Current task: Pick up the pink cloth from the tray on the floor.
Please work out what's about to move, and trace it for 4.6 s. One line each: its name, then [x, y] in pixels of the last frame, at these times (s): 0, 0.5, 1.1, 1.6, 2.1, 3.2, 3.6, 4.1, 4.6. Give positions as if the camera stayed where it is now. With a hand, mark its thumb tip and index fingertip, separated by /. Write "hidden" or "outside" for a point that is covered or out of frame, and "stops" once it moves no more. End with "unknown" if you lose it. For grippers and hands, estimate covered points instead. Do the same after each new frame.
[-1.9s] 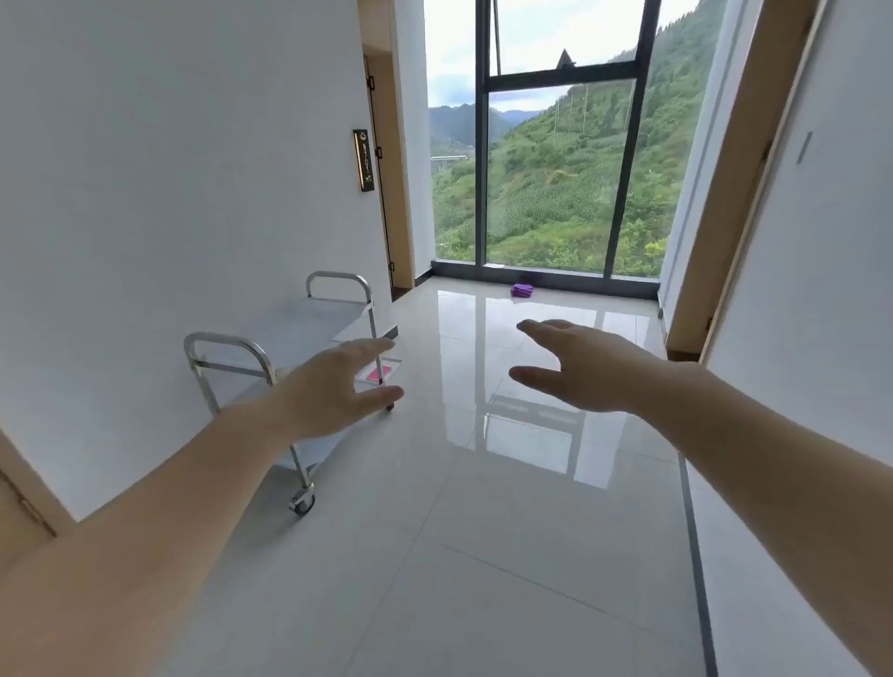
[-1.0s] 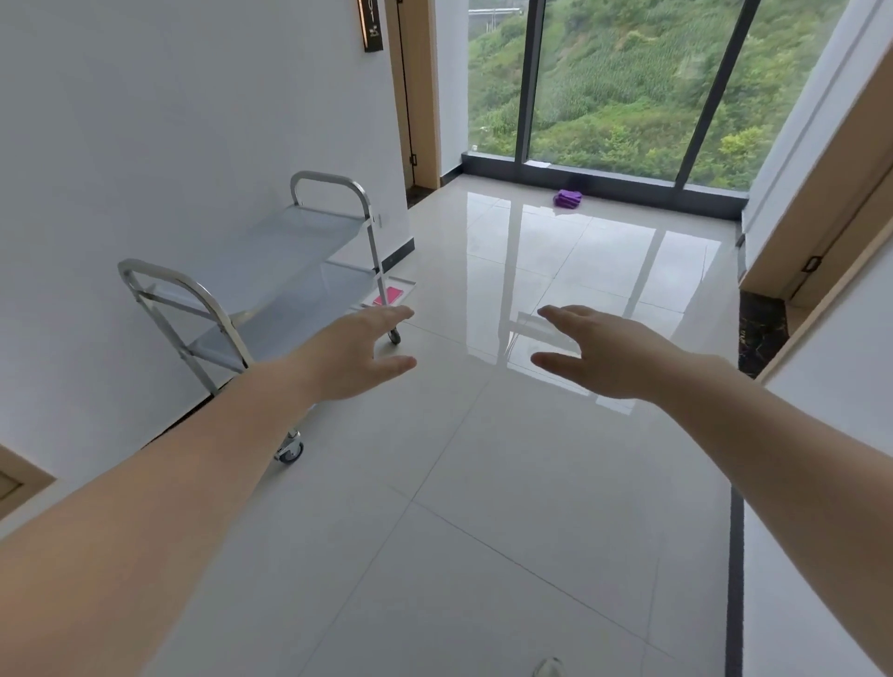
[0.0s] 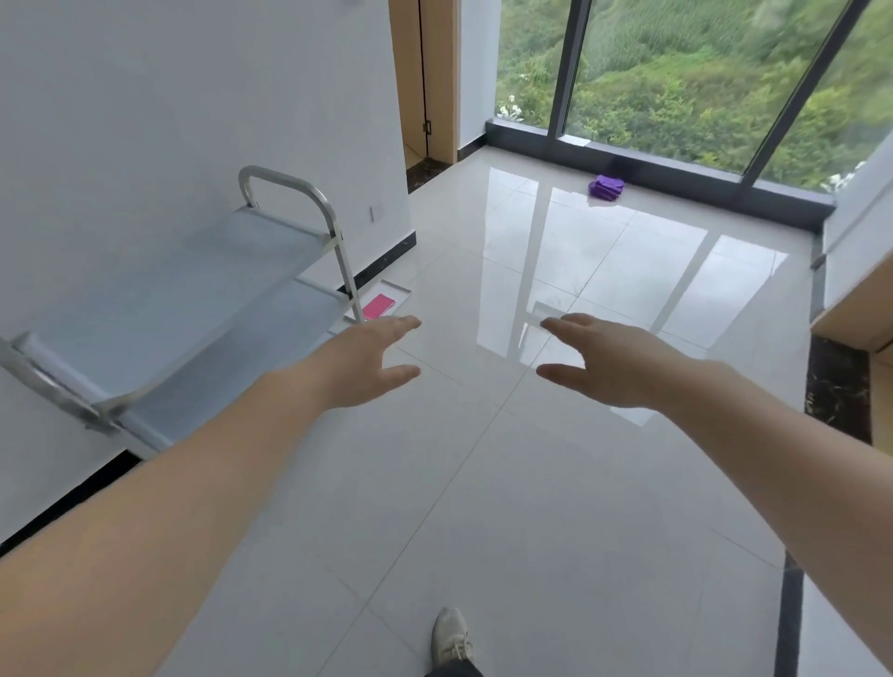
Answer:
left hand: [416, 367]/[418, 316] [433, 265]/[430, 234] [450, 197]/[438, 177] [415, 166]/[405, 153] [400, 152]/[391, 143] [355, 183]/[343, 184] [362, 248]/[352, 251] [372, 290]/[361, 290] [370, 295]/[359, 294]
right hand: [540, 365]/[542, 318] [513, 255]/[509, 227] [505, 178]/[493, 164] [457, 146]/[448, 139] [431, 133]/[420, 128] [380, 172]/[369, 176] [381, 239]/[370, 242] [385, 290]/[376, 292] [384, 292]/[383, 297]

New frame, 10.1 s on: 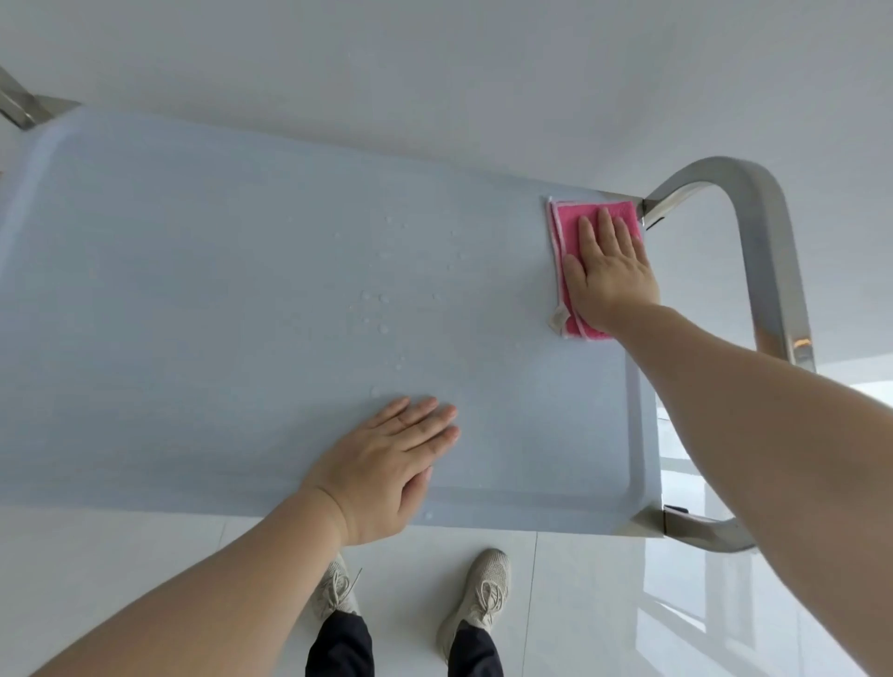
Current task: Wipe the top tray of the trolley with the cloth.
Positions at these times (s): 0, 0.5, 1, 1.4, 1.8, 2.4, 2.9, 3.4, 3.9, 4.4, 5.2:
pink cloth: [597, 262] [577, 279] [527, 422] [523, 425] [520, 301] [516, 283] [509, 420] [510, 421] [428, 448] [447, 334] [447, 208]
left hand: [427, 461]/[450, 429] [421, 461]/[448, 427] [417, 460]/[433, 422] [420, 456]/[432, 417] [415, 459]/[432, 420] [410, 464]/[430, 419] [404, 464]/[429, 414] [204, 402]/[217, 370] [197, 412]/[222, 376] [199, 406]/[227, 371] [197, 395]/[227, 362]
right hand: [571, 253]/[586, 216] [552, 275]/[564, 234] [504, 431]/[513, 379] [503, 433]/[503, 384] [496, 297]/[501, 254] [488, 280]/[502, 241] [481, 421]/[501, 367] [483, 420]/[499, 366] [397, 453]/[425, 399] [417, 330]/[435, 286] [416, 204]/[428, 165]

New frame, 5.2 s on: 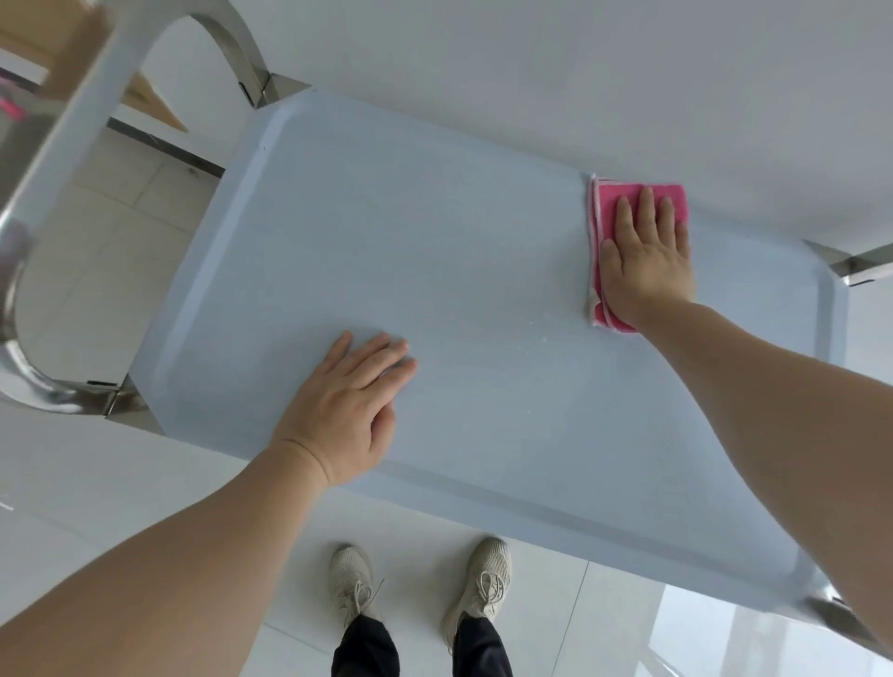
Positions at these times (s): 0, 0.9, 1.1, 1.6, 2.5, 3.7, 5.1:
pink cloth: [638, 250] [551, 295] [530, 337] [494, 426] [447, 419] [477, 203] [345, 368]
left hand: [383, 395]/[403, 364] [388, 394]/[405, 364] [388, 393]/[406, 365] [387, 396]/[404, 365] [247, 362]/[273, 331] [250, 363]/[276, 327] [233, 361]/[262, 327]
right hand: [608, 241]/[626, 200] [525, 287]/[536, 241] [503, 329]/[514, 282] [465, 419]/[479, 365] [411, 414]/[433, 361] [443, 192]/[460, 151] [309, 359]/[326, 303]

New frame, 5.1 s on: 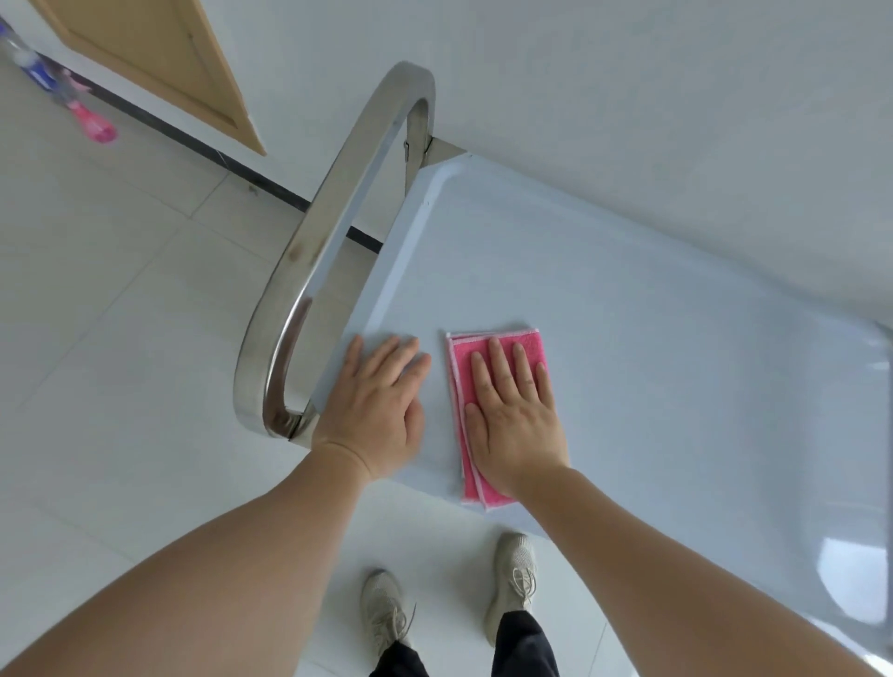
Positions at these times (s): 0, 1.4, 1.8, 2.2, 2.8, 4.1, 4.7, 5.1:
pink cloth: [500, 410] [468, 198] [442, 242] [435, 261] [398, 361] [459, 490] [768, 536] [793, 441]
left hand: [412, 399]/[417, 365] [406, 402]/[416, 366] [406, 403]/[416, 368] [398, 441]/[417, 421] [306, 567]/[337, 534] [365, 610]/[390, 559] [694, 513]/[707, 502] [715, 423]/[714, 411]
right hand: [471, 401]/[478, 348] [440, 193]/[434, 153] [414, 246]/[400, 200] [408, 266]/[392, 218] [366, 369]/[354, 312] [486, 506]/[479, 496] [817, 556]/[811, 504] [817, 411]/outside

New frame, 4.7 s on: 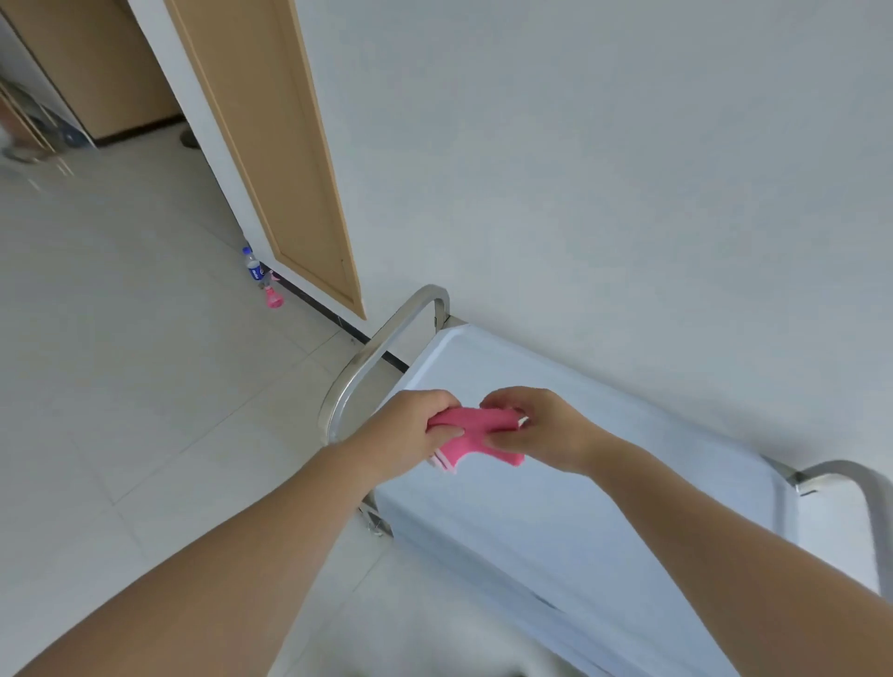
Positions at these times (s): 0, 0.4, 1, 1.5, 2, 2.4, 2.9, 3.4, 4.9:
pink cloth: [477, 434] [491, 406] [453, 346] [486, 312] [454, 321] [460, 324] [502, 345] [548, 364] [673, 419]
left hand: [457, 427]/[462, 423] [466, 398]/[466, 393] [435, 338]/[436, 335] [433, 347]/[443, 338] [424, 371]/[435, 362] [425, 369]/[437, 360] [445, 373]/[455, 368] [491, 381]/[504, 374] [617, 409]/[632, 408]
right hand: [487, 438]/[481, 416] [507, 401]/[511, 391] [466, 354]/[443, 340] [506, 314]/[498, 318] [457, 329]/[458, 325] [460, 321]/[467, 327] [501, 343]/[509, 349] [543, 365]/[553, 370] [669, 416]/[674, 426]

